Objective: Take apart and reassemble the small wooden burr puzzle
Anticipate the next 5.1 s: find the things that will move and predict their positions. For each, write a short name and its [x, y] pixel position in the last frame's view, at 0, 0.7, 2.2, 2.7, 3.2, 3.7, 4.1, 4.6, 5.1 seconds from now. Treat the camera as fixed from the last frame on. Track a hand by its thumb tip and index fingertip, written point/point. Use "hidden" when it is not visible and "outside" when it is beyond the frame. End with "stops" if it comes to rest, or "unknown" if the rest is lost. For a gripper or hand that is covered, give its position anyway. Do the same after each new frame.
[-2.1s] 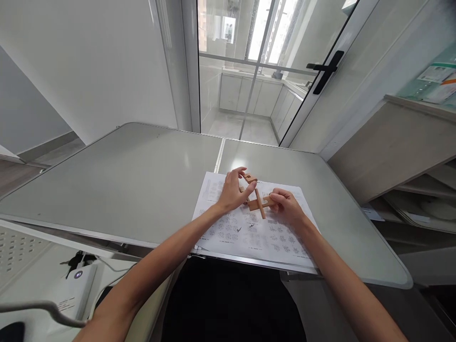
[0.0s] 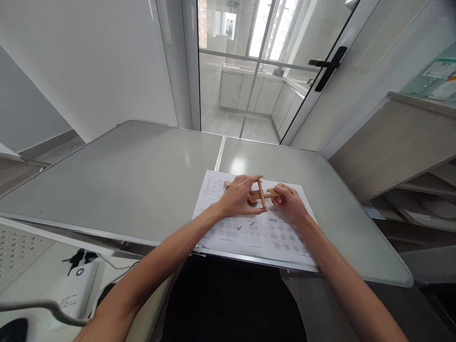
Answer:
notched flat wooden puzzle piece: [265, 195] [273, 192] [276, 191] stops
left hand: [266, 211]/[266, 178] [267, 210]/[267, 178] [264, 207]/[266, 180] [264, 207]/[265, 181] [264, 206]/[265, 180] [263, 205]/[264, 179] [262, 204]/[262, 178] stops
right hand: [274, 187]/[282, 199] [279, 186]/[290, 197] stops

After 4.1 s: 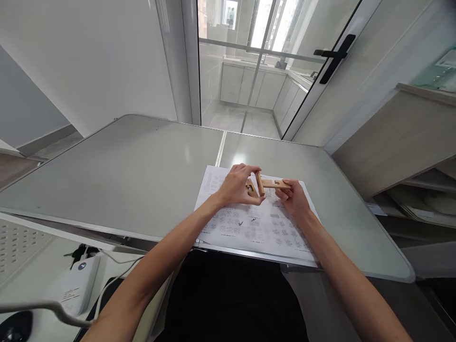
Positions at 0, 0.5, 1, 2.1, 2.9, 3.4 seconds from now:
notched flat wooden puzzle piece: [276, 184] [276, 185] [276, 185] [274, 178] [260, 184] hidden
left hand: [264, 200]/[264, 174] [262, 200]/[265, 174] [261, 201]/[266, 175] [261, 200]/[258, 178] [259, 199]/[255, 182] [260, 195]/[263, 183]
right hand: [282, 181]/[293, 193] [282, 181]/[293, 192] [282, 180]/[293, 192] [284, 177]/[288, 189] [264, 188]/[265, 190] [265, 192]/[263, 194]

